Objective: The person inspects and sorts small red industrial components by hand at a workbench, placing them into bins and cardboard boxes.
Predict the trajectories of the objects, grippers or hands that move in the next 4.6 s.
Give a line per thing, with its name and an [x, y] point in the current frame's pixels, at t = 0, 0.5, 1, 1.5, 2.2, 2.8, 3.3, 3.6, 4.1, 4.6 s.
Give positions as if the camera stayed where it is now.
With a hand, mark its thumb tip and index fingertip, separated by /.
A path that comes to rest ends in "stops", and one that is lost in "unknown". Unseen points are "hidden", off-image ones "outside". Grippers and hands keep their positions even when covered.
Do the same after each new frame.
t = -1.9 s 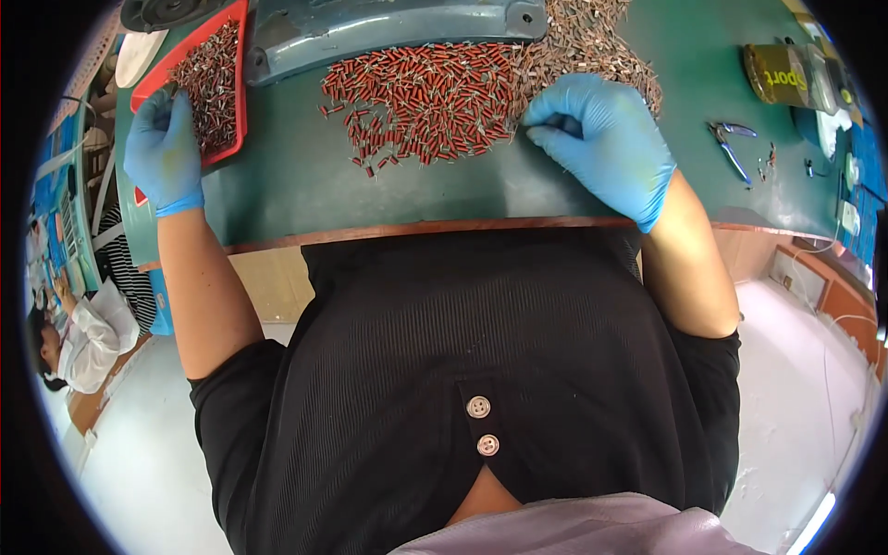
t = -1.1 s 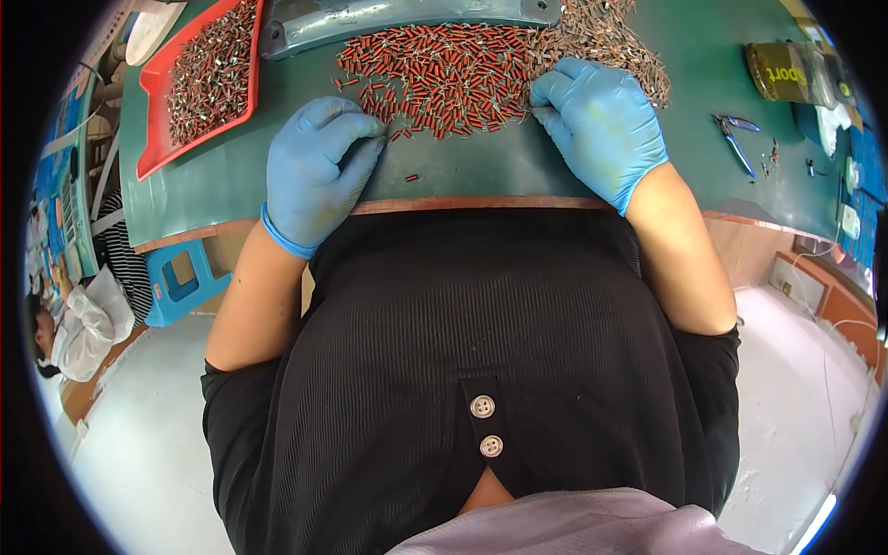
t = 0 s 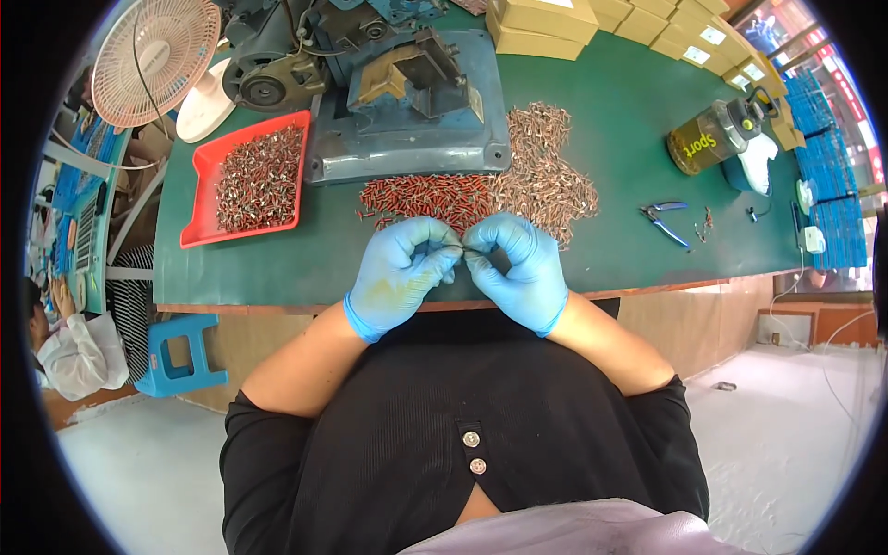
small red cylindrical component: hidden hidden hidden [447, 248] [454, 182] [413, 41] [416, 38] [418, 39] [421, 39] hidden
small metal terminal with lead: [462, 247] [465, 254] [453, 258] [453, 248] [456, 163] [425, 35] [426, 34] [425, 36] [425, 37] hidden
left hand: [457, 257]/[457, 249] [415, 248]/[412, 244] [417, 268]/[416, 260] [438, 230]/[446, 229] [450, 202]/[445, 188] [412, 56]/[405, 50] [415, 54]/[409, 48] [416, 54]/[410, 49] [417, 53]/[410, 45] [252, 145]/[244, 140]
right hand: [473, 253]/[474, 248] [478, 259]/[478, 256] [471, 263]/[469, 257] [457, 250]/[459, 243] [464, 177]/[466, 169] [432, 42]/[446, 39] [433, 45]/[445, 41] [432, 47]/[444, 42] [432, 46]/[443, 37] [524, 210]/[520, 201]

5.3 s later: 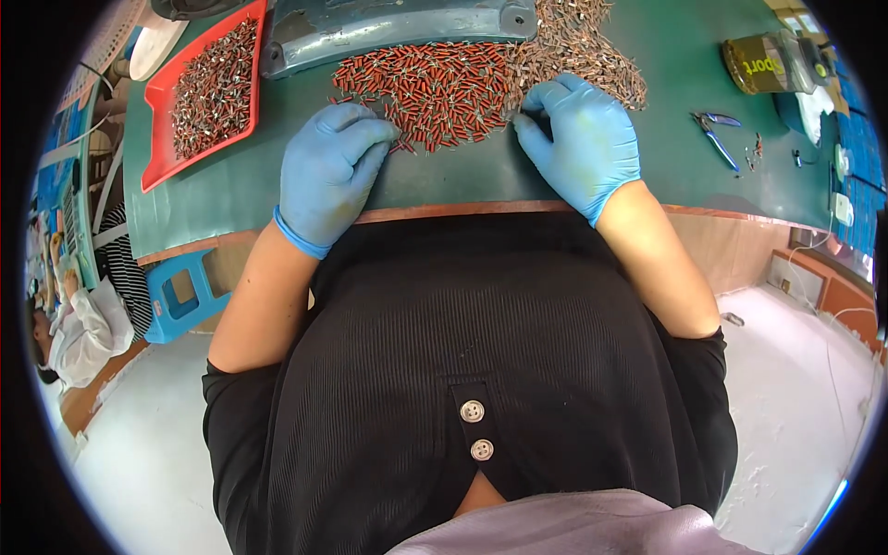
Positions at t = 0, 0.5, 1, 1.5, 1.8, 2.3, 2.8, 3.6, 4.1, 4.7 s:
small red cylindrical component: hidden hidden hidden hidden hidden hidden [426, 68] [421, 51] [424, 28] outside
small metal terminal with lead: hidden hidden [487, 137] [457, 146] [456, 147] [441, 112] [425, 42] [430, 28] [432, 14] outside
left hand: [378, 145]/[388, 129] [401, 129]/[409, 102] [465, 142]/[470, 126] [430, 154]/[430, 143] [326, 100]/[330, 82] [340, 90]/[339, 74] [419, 84]/[416, 61] [417, 72]/[407, 40] [421, 49]/[412, 26] outside
right hand: [531, 116]/[542, 113] [525, 115]/[526, 108] [501, 133]/[473, 134] [478, 149]/[477, 143] [476, 147]/[475, 144] [456, 123]/[450, 114] [436, 52]/[438, 49] [445, 43]/[440, 38] [437, 21]/[447, 17] outside

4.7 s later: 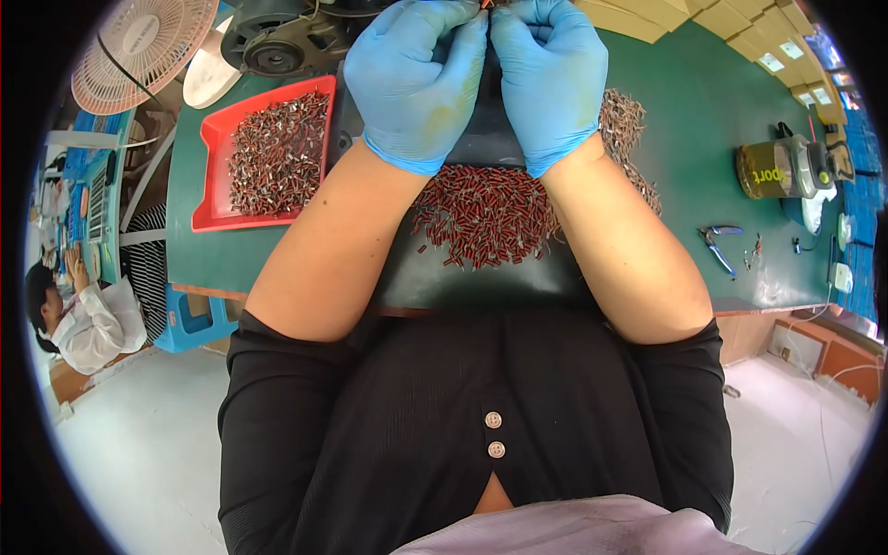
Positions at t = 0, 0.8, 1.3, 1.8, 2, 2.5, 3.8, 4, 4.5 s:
small red cylindrical component: [484, 4] [486, 2] outside [488, 1] [486, 1] [427, 63] [474, 156] [492, 191] [501, 206]
small metal terminal with lead: [494, 4] [494, 4] [494, 4] [496, 4] [497, 5] [546, 100] [500, 131] [492, 142] [495, 174]
left hand: [479, 23]/[475, 8] [475, 17]/[474, 4] [477, 15]/[475, 3] [477, 18]/[475, 5] [478, 18]/[472, 4] [417, 84]/[417, 67] [454, 159]/[460, 143] [478, 197]/[484, 179] [485, 214]/[488, 199]

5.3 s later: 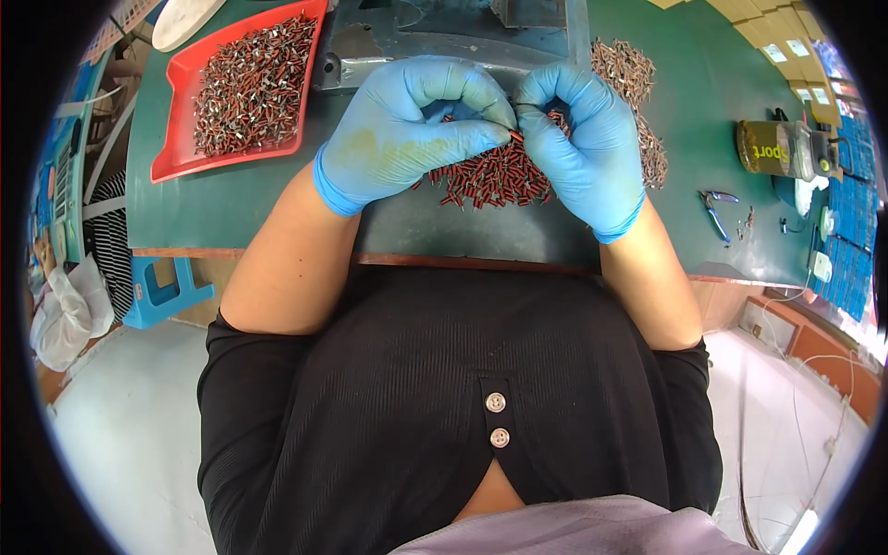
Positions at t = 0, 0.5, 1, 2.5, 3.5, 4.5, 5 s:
small red cylindrical component: [516, 136] [514, 164] [481, 129] [581, 163] outside outside outside
small metal terminal with lead: [515, 104] [512, 115] [745, 213] hidden hidden hidden hidden
small metal terminal with lead: hidden hidden hidden [579, 131] outside outside outside
left hand: [494, 145]/[506, 127] [489, 164]/[497, 145] [465, 133]/[476, 119] [556, 176]/[568, 153] outside outside outside
right hand: [527, 115]/[519, 105] [525, 108]/[520, 104] [742, 213]/[747, 214] [575, 163]/[588, 140] outside outside outside

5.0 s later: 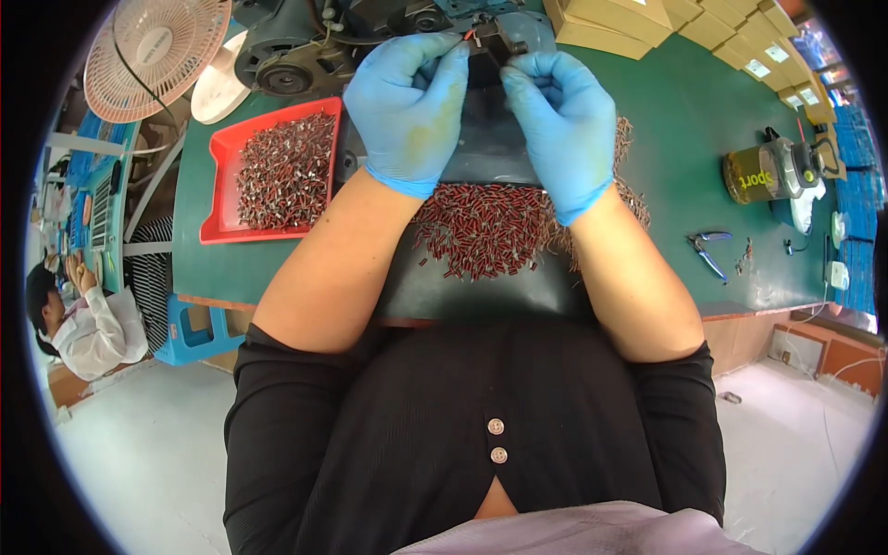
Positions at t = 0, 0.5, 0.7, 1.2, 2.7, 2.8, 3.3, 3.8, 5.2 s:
small red cylindrical component: [469, 35] [265, 161] hidden hidden hidden hidden hidden hidden hidden
small red cylindrical component: hidden hidden hidden hidden [414, 249] [425, 254] [455, 248] [484, 195] [482, 32]
small metal terminal with lead: hidden hidden hidden hidden [491, 276] [483, 278] [461, 243] [486, 165] [488, 34]
left hand: [461, 56]/[456, 49] [275, 167]/[269, 160] [379, 234]/[379, 222] [435, 258]/[440, 248] [409, 257]/[410, 242] [417, 263]/[413, 251] [447, 261]/[445, 244] [476, 212]/[477, 194] [477, 40]/[473, 25]
right hand: [509, 75]/[513, 68] [570, 257]/[566, 244] [551, 258]/[548, 247] [548, 248]/[555, 239] [500, 278]/[499, 273] [497, 278]/[495, 273] [474, 248]/[471, 242] [491, 181]/[491, 182] [491, 34]/[495, 44]

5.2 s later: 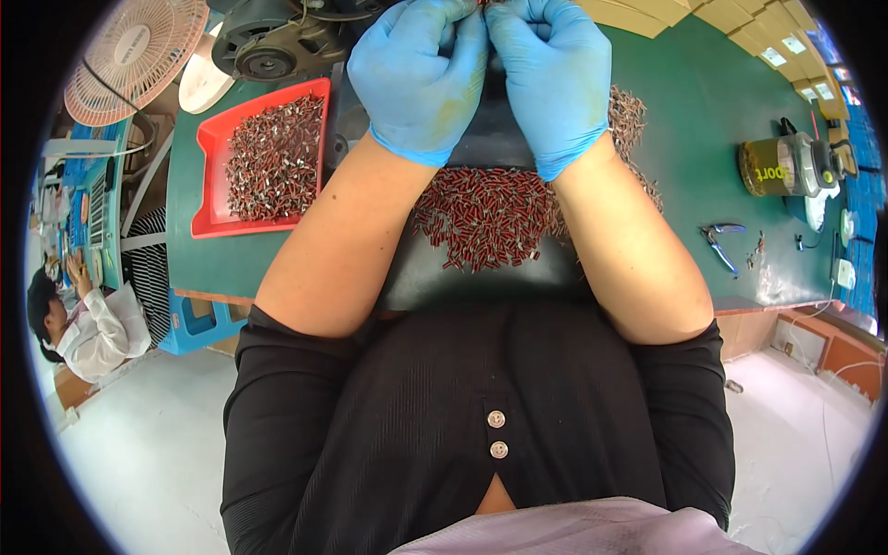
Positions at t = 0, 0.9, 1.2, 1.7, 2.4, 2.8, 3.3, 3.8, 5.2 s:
small metal terminal with lead: hidden hidden hidden [551, 237] [548, 239] [571, 235] [572, 241] [538, 250] hidden
left hand: [476, 11]/outside [380, 208]/[377, 191] [413, 219]/[410, 202] [424, 226]/[428, 212] [449, 249]/[462, 217] [488, 274]/[514, 216] [494, 291]/[531, 230] [486, 305]/[525, 247] [510, 303]/[524, 242]
right hand: [491, 5]/[497, 15] [557, 228]/[562, 220] [558, 227]/[561, 220] [569, 236]/[566, 229] [563, 240]/[567, 233] [585, 234]/[586, 232] [585, 236]/[586, 224] [555, 246]/[553, 239] [565, 247]/[567, 236]

